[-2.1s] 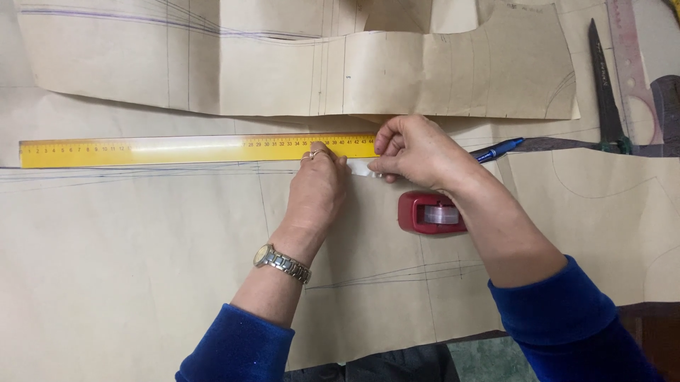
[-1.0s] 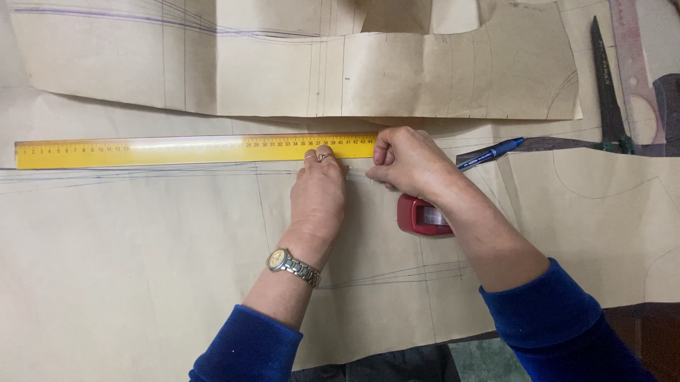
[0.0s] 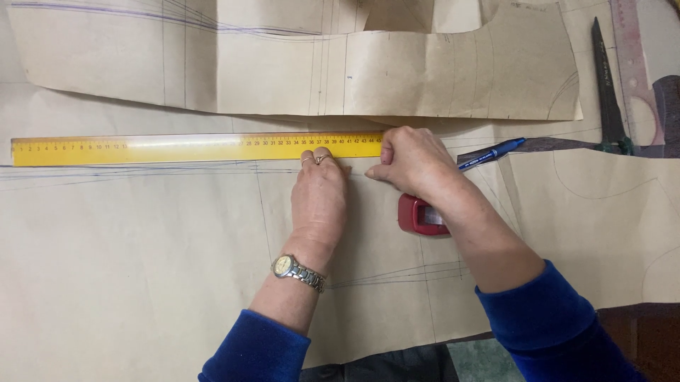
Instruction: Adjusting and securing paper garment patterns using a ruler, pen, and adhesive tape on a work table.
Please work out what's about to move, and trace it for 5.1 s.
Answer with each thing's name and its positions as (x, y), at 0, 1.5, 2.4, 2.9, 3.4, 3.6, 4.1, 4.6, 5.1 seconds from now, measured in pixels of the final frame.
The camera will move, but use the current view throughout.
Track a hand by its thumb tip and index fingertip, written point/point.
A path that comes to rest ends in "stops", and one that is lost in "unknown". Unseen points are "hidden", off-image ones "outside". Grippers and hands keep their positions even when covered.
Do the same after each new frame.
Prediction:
red tape dispenser: (428, 215) (428, 215) (428, 215) (455, 216) (461, 215) (462, 214) (461, 216) (436, 216) (436, 216)
strip of clear tape: (358, 170) (361, 172) (370, 177) (370, 177) (370, 177) (370, 177) (370, 177) (370, 177) hidden
strip of clear tape: hidden hidden hidden hidden (504, 218) (500, 216) (523, 185) (463, 167) (336, 172)
left hand: (341, 166)/(326, 162) (361, 239)/(344, 187) (329, 239)/(306, 182) (442, 245)/(445, 185) (447, 238)/(447, 194) (448, 238)/(447, 193) (446, 239)/(446, 195) (381, 254)/(361, 195) (319, 220)/(319, 185)
right hand: (377, 174)/(386, 169) (376, 176)/(394, 170) (399, 175)/(415, 169) (472, 217)/(467, 211) (522, 225)/(542, 228) (514, 218)/(539, 226) (538, 184)/(558, 196) (472, 176)/(457, 176) (341, 171)/(338, 178)

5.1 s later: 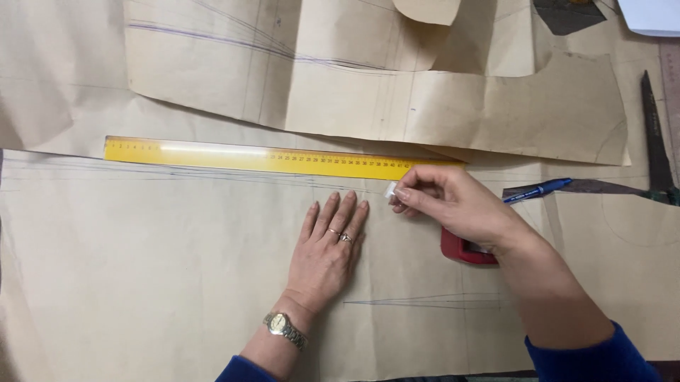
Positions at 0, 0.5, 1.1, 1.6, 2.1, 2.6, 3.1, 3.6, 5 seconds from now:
strip of clear tape: (390, 192) (366, 188) (354, 179) (350, 178) (351, 175) (351, 176) (349, 177) (349, 181) (349, 183)
left hand: (362, 236)/(367, 203) (355, 226)/(342, 190) (348, 232)/(336, 192) (348, 236)/(333, 201) (348, 236)/(332, 198) (333, 224)/(325, 194) (335, 189)/(324, 163) (330, 174)/(329, 177) (323, 179)/(321, 181)
right hand: (395, 192)/(390, 198) (371, 190)/(365, 194) (368, 191)/(363, 193) (369, 192)/(363, 192) (370, 193)/(364, 192) (371, 195)/(366, 194) (370, 197)/(368, 198) (368, 195)/(363, 192) (372, 193)/(374, 167)

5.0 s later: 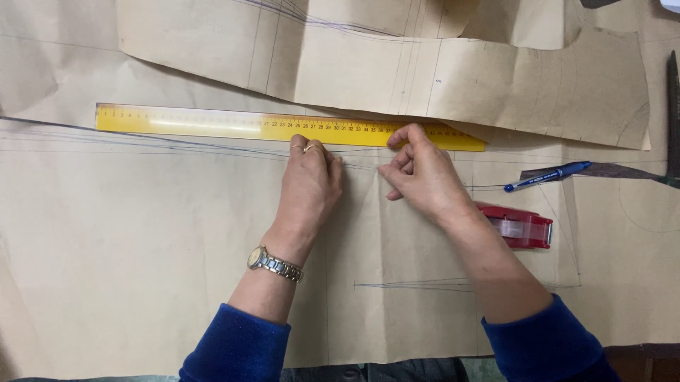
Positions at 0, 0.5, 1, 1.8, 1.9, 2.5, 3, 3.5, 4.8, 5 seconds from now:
left hand: (333, 157)/(330, 160) (331, 157)/(327, 161) (331, 159)/(325, 162) (346, 166)/(353, 161) (359, 184)/(374, 166) (327, 195)/(321, 152) (396, 262)/(384, 209) (326, 233)/(295, 172) (355, 215)/(341, 164) (469, 259)/(481, 191)
right hand: (386, 173)/(389, 145) (384, 171)/(387, 148) (382, 174)/(384, 156) (395, 189)/(378, 168) (398, 191)/(377, 166) (398, 196)/(381, 169) (387, 195)/(386, 166) (378, 201)/(371, 173) (555, 210)/(546, 200) (542, 231)/(531, 223)

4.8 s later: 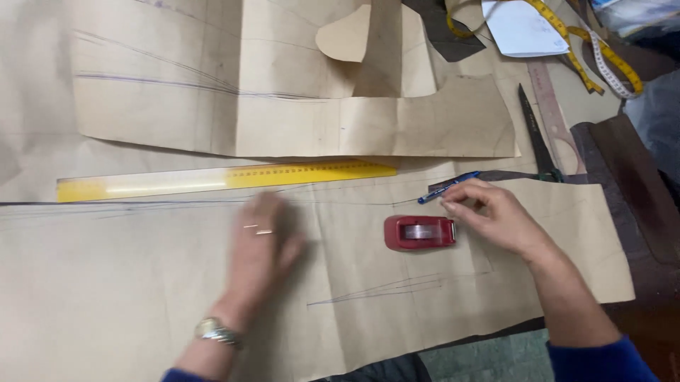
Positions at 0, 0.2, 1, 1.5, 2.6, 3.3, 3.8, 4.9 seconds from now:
strip of clear tape: hidden hidden (468, 223) (513, 194) (333, 221) (278, 188) (275, 189) (271, 195)
left hand: (299, 240)/(281, 199) (400, 262)/(397, 204) (430, 251)/(425, 212) (423, 257)/(421, 219) (271, 247)/(267, 207) (244, 238)/(246, 208) (228, 225)/(236, 210) (138, 214)/(155, 201)
right hand: (447, 209)/(442, 203) (443, 228)/(437, 223) (484, 218)/(497, 222) (525, 187)/(531, 193) (318, 210)/(317, 220) (276, 188)/(275, 192) (274, 189)/(271, 193) (271, 193)/(268, 199)

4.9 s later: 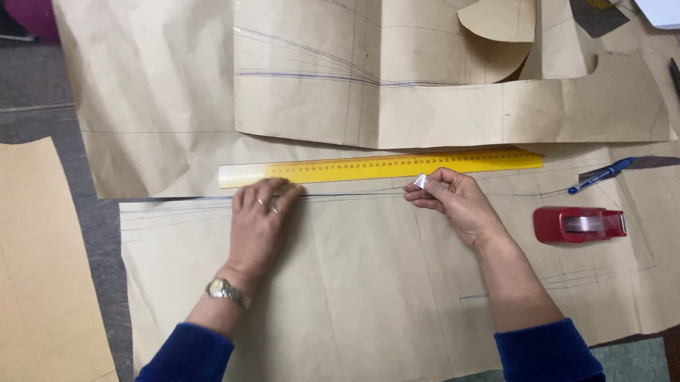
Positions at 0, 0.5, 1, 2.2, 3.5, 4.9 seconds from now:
strip of clear tape: (421, 181) (420, 183) (421, 181) (408, 186) (407, 183) (390, 189)
left hand: (286, 203)/(299, 191) (179, 205)/(145, 186) (345, 247)/(355, 208) (401, 248)/(399, 204) (345, 205)/(349, 196) (367, 199)/(376, 185)
right hand: (422, 180)/(415, 186) (422, 182)/(417, 188) (425, 180)/(420, 186) (415, 179)/(410, 191) (415, 177)/(412, 189) (403, 190)/(414, 191)

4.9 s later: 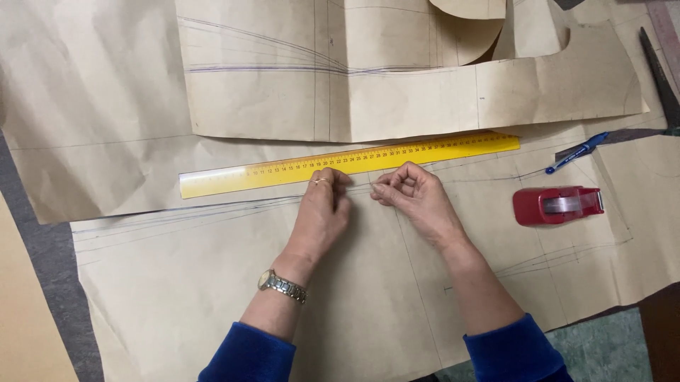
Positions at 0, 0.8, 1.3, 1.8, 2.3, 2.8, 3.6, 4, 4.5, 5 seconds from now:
left hand: (341, 199)/(349, 183) (380, 224)/(358, 183) (364, 206)/(353, 184) (346, 197)/(347, 181) (382, 222)/(354, 185) (358, 192)/(356, 190) (344, 189)/(342, 186) (344, 188)/(341, 186) (344, 186)/(342, 188) (340, 182)/(341, 181)
right hand: (376, 189)/(388, 188) (369, 193)/(390, 187) (372, 191)/(389, 187) (377, 185)/(388, 187) (367, 191)/(385, 186) (369, 193)/(383, 186) (387, 191)/(386, 186) (390, 183)/(384, 164) (394, 175)/(387, 171) (391, 180)/(390, 172)

